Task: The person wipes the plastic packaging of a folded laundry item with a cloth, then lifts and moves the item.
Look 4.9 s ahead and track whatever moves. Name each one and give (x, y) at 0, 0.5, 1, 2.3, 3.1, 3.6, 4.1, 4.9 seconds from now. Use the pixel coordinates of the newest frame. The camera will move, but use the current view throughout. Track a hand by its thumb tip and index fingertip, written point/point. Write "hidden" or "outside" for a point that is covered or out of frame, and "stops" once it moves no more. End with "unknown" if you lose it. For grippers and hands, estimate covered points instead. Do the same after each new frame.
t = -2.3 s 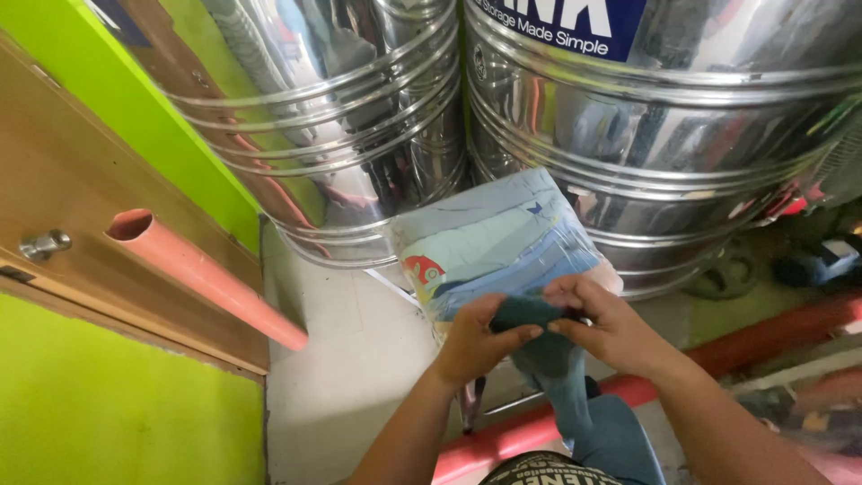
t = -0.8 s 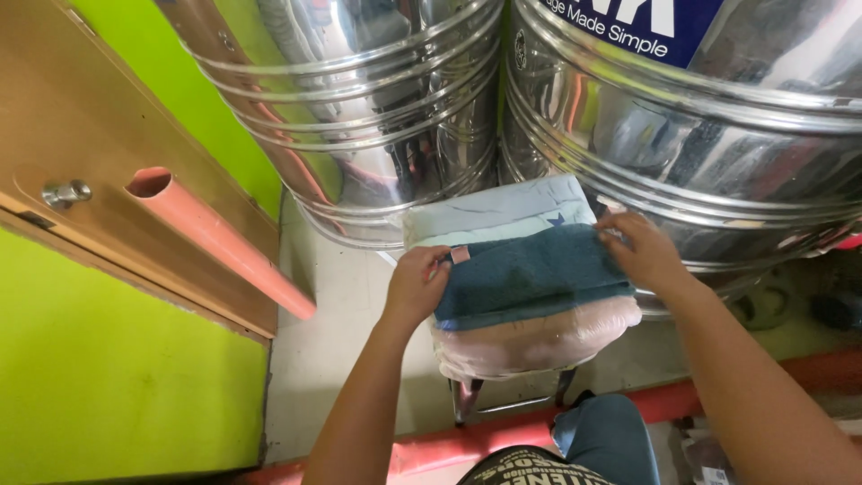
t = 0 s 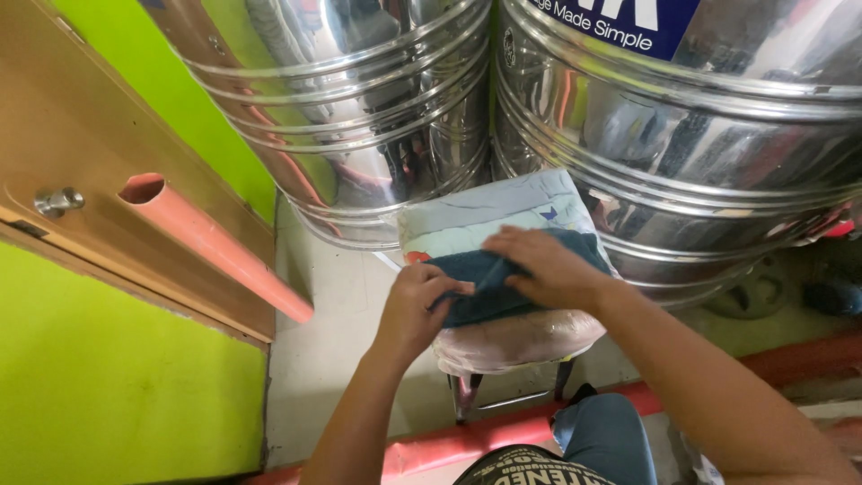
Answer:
dark teal cloth: (496, 280) (514, 278) (519, 279) (523, 284) (515, 282) (532, 268) (498, 264) (563, 316)
left hand: (455, 298)/(464, 287) (438, 313)/(440, 293) (440, 275)/(422, 240) (456, 286)/(420, 260) (466, 306)/(448, 266) (505, 301)/(454, 253) (441, 294)/(426, 277) (553, 240)/(529, 213)
right hand: (510, 281)/(482, 245) (632, 270)/(613, 272) (584, 252)/(594, 252) (599, 239)/(610, 240) (542, 270)/(557, 259) (570, 270)/(594, 228) (492, 300)/(478, 261) (529, 336)/(527, 299)

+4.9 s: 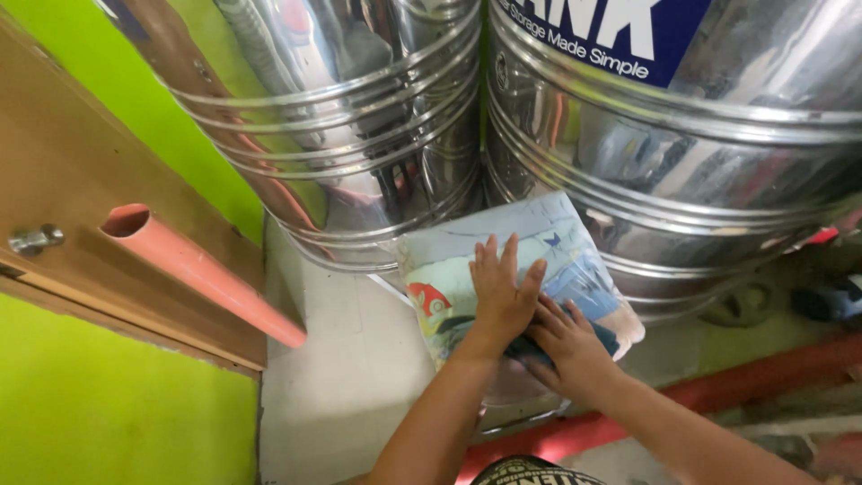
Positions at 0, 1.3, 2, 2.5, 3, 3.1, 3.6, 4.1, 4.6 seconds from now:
dark teal cloth: (555, 339) (530, 227) (553, 277) (574, 307) (553, 232) (551, 228) (570, 304) (537, 227) (549, 272)
left hand: (540, 264)/(515, 235) (548, 306)/(500, 258) (542, 309)/(503, 261) (538, 307)/(508, 267) (536, 295)/(512, 264) (536, 296)/(512, 265) (539, 303)/(517, 270) stops
right hand: (522, 361)/(518, 322) (496, 235)/(500, 207) (529, 297)/(517, 256) (549, 334)/(536, 289) (526, 241)/(526, 210) (524, 234)/(525, 205) (551, 330)/(540, 287) (507, 236)/(510, 206) (528, 293)/(515, 253)

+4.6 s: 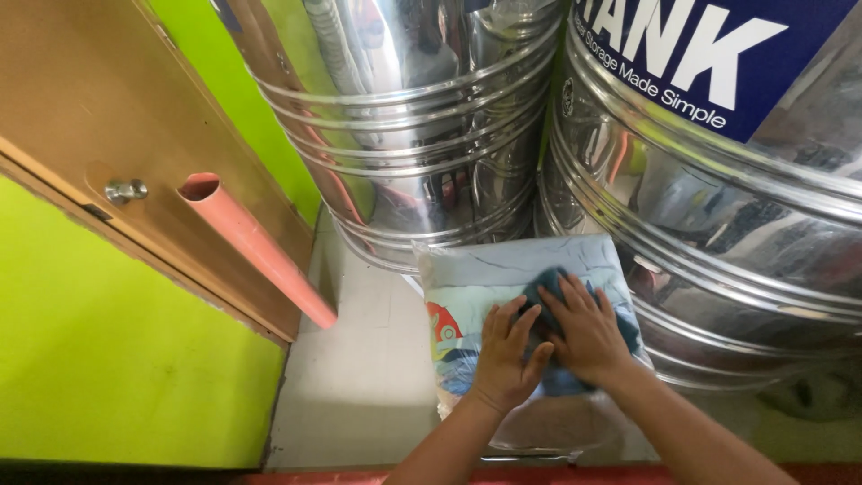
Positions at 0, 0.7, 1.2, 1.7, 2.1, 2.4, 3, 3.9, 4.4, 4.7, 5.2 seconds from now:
dark teal cloth: (574, 315) (578, 347) (550, 274) (576, 364) (558, 278) (560, 275) (569, 286) (577, 312) (566, 265) (607, 374) (604, 242)
right hand: (548, 331)/(541, 288) (545, 376)/(542, 327) (516, 278)/(522, 247) (541, 392)/(543, 345) (526, 282)/(533, 249) (528, 282)/(537, 247) (536, 292)/(544, 257) (542, 331)/(542, 288) (530, 270)/(540, 237) (573, 413)/(575, 354) (589, 216)/(596, 228)

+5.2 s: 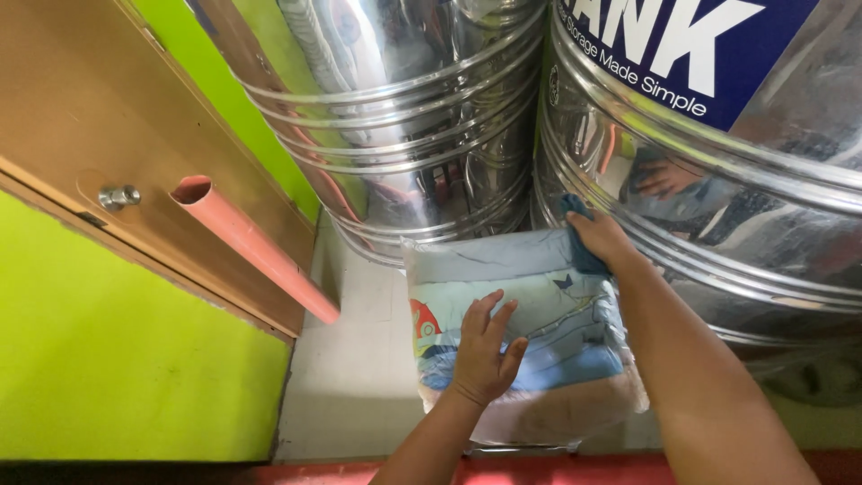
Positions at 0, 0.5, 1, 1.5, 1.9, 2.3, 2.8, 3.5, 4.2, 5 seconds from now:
dark teal cloth: (585, 237) (611, 369) (582, 251) (589, 359) (573, 244) (620, 337) (582, 300) (582, 372) (560, 284) (542, 254)
left hand: (523, 339)/(514, 303) (529, 338)/(519, 301) (526, 337)/(516, 302) (530, 340)/(521, 303) (526, 337)/(517, 302) (529, 339)/(520, 303) (531, 343)/(520, 304) (525, 346)/(519, 305) (521, 342)/(510, 305) (484, 312)/(474, 281)
right hand: (568, 211)/(577, 223) (585, 400)/(606, 347) (563, 240)/(583, 216) (569, 385)/(567, 338) (561, 239)/(569, 212) (612, 330)/(606, 317) (554, 316)/(556, 278) (549, 396)/(544, 351) (530, 295)/(533, 260) (503, 259)/(507, 234)

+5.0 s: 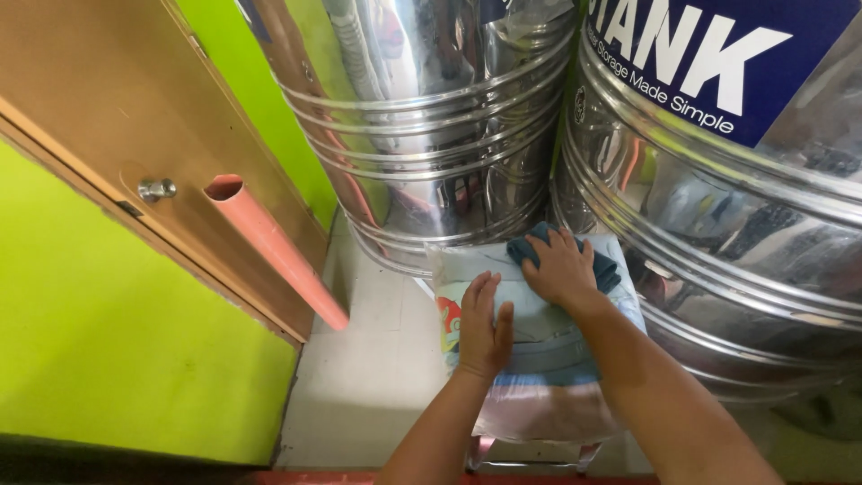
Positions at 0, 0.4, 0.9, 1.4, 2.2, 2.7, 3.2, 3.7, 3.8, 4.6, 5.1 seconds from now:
dark teal cloth: (560, 259) (577, 379) (546, 266) (566, 376) (539, 276) (558, 347) (538, 265) (563, 355) (557, 325) (544, 310) (495, 250)
left hand: (508, 307)/(498, 278) (507, 307)/(496, 277) (506, 308)/(495, 279) (502, 311)/(495, 281) (496, 309)/(487, 276) (495, 312)/(489, 278) (501, 310)/(492, 280) (500, 308)/(494, 277) (501, 307)/(495, 277) (551, 302)/(548, 274) (549, 256)/(511, 231)
right hand: (523, 261)/(526, 238) (544, 407)/(537, 360) (514, 272)/(513, 248) (531, 405)/(525, 361) (505, 286)/(507, 258) (523, 376)/(512, 333) (501, 270)/(504, 246) (531, 383)/(523, 341) (521, 351)/(516, 313) (581, 276)/(583, 253) (582, 278)/(585, 255)

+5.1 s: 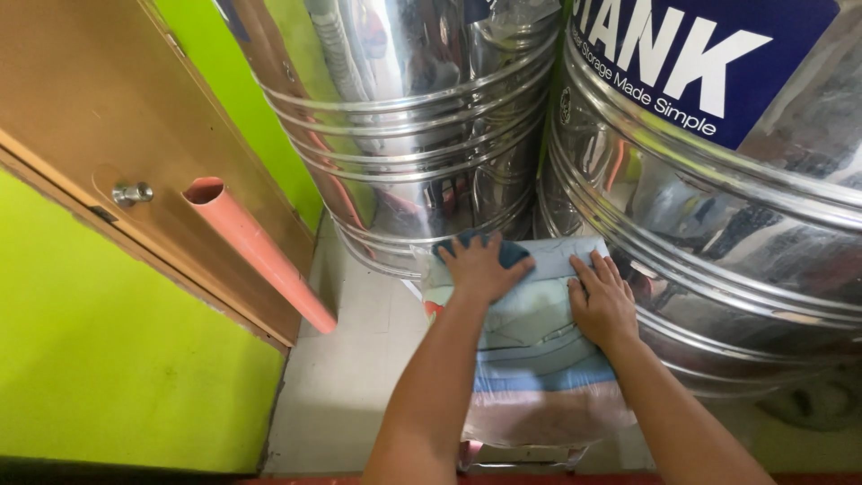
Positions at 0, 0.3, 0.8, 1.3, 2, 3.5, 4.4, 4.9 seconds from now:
dark teal cloth: (481, 255) (443, 271) (478, 348) (465, 254) (467, 313) (452, 253) (486, 236) (460, 291)
left hand: (534, 261)/(497, 235) (479, 277)/(441, 255) (535, 404)/(514, 343) (517, 263)/(484, 236) (524, 347)/(492, 299) (486, 253)/(449, 234) (529, 241)/(505, 217) (501, 320)/(479, 277)
right hand: (569, 281)/(572, 259) (569, 281)/(573, 257) (577, 278)/(580, 255) (572, 277)/(575, 254) (572, 273)/(576, 251) (548, 243)/(550, 227) (559, 247)/(556, 228) (569, 246)/(566, 229)

